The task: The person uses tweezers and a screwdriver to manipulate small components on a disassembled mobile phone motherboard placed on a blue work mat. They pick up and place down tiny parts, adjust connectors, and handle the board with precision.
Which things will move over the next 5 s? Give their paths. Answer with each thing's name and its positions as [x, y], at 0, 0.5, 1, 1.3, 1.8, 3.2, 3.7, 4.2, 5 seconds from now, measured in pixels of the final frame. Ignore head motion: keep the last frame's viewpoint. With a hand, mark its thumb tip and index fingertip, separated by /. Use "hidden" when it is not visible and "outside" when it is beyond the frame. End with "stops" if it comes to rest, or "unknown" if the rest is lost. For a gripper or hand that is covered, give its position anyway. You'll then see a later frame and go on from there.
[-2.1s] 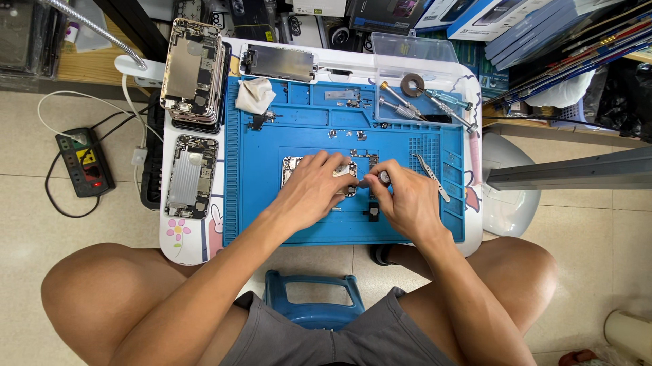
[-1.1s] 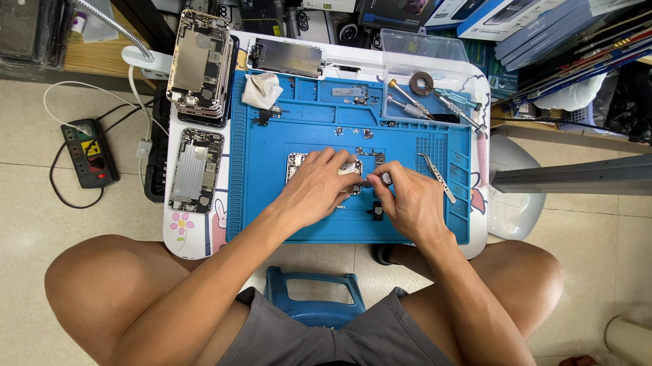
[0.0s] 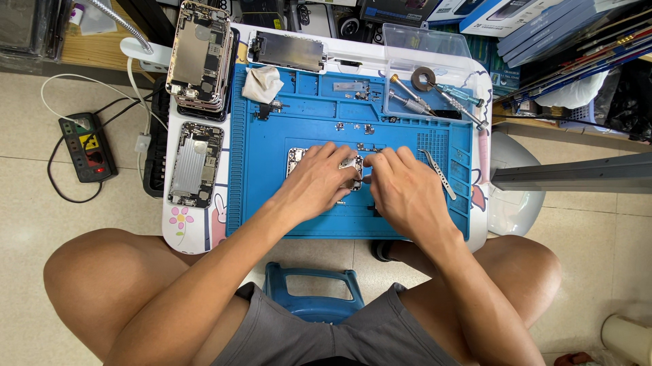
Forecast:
silver precision screwdriver: hidden hidden hidden hidden hidden [382, 171] [387, 169] [467, 119] [461, 80]
right hand: [374, 170]/[371, 164] [379, 171]/[373, 167] [373, 177]/[366, 171] [375, 171]/[372, 171] [371, 169]/[367, 163] [373, 175]/[373, 162] [377, 172]/[377, 161] [459, 113]/[472, 113] [463, 85]/[465, 75]

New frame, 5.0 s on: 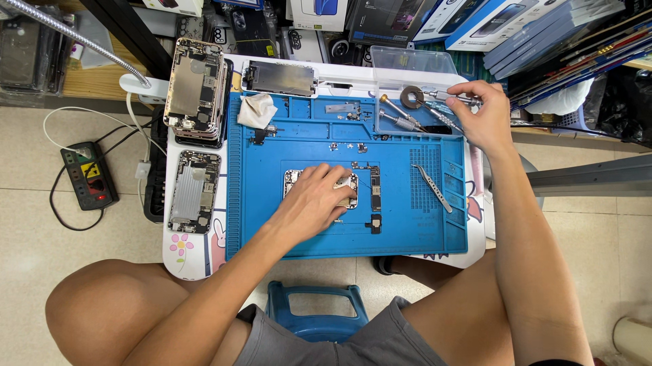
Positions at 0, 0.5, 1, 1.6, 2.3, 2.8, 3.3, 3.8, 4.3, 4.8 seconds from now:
curved metal tweezers: [435, 189] [435, 189] [426, 186] [398, 206] [380, 203] [379, 204] [378, 204] [391, 190] [379, 205] [387, 193]
right hand: [449, 100]/[450, 91] [462, 109]/[460, 106] [422, 185]/[426, 179] [388, 199]/[384, 195] [374, 200]/[371, 197] [374, 198]/[370, 198] [373, 200]/[369, 199] [390, 193]/[381, 192] [377, 199]/[384, 182] [378, 190]/[379, 189]

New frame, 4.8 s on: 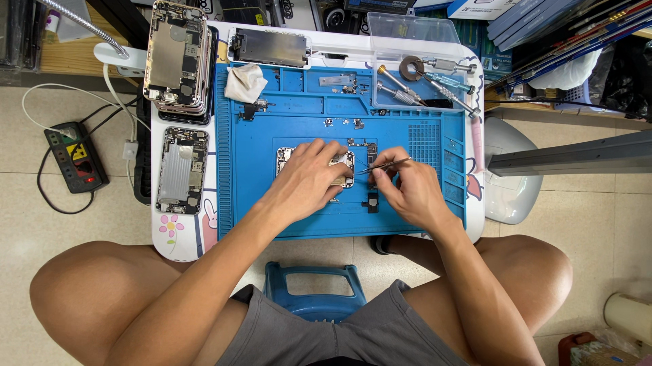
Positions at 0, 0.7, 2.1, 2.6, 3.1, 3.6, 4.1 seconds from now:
curved metal tweezers: [385, 166] [380, 168] [380, 174] [392, 164] [392, 157] [382, 160] [384, 183]
left hand: [339, 189]/[342, 178] [338, 189]/[343, 178] [338, 189]/[343, 178] [340, 181]/[345, 170] [341, 170]/[343, 174] [324, 169]/[327, 176] [327, 172]/[331, 173]
right hand: [375, 168]/[377, 167] [372, 172]/[373, 169] [374, 176]/[372, 172] [382, 169]/[380, 166] [383, 160]/[378, 157] [372, 167]/[368, 160] [363, 178]/[362, 179]

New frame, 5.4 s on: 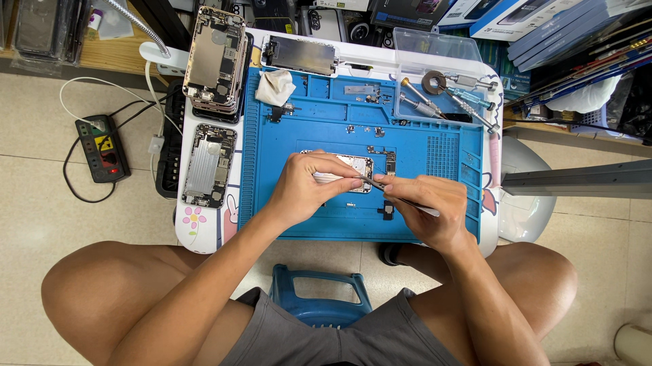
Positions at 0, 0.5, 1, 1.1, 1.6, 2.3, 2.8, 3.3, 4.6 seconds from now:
curved metal tweezers: [401, 197] [387, 210] [337, 231] [336, 231] [336, 228] [388, 195] [394, 186] [392, 184] [334, 222]
tiny metal bracket: [362, 178] [346, 203] [303, 221] [302, 221] [305, 219] hidden hidden hidden [311, 219]
left hand: [358, 181]/[362, 178] [320, 173]/[332, 155] [300, 191]/[313, 163] [298, 192]/[313, 164] [297, 194]/[315, 160] [299, 193]/[314, 161] [302, 190]/[313, 159] stops
right hand: [387, 188]/[383, 194] [367, 208]/[369, 209] [322, 229]/[324, 224] [322, 227]/[322, 223] [320, 226]/[321, 223] [373, 194]/[371, 189] [389, 188]/[388, 184] [388, 188]/[388, 184] [332, 223]/[327, 221]

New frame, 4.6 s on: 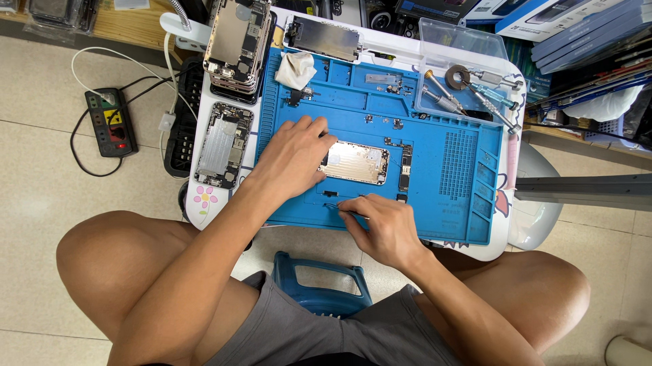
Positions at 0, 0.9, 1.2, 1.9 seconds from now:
left hand: [319, 176]/[329, 146] [323, 206]/[334, 144] [322, 206]/[334, 144] [317, 183]/[332, 146]

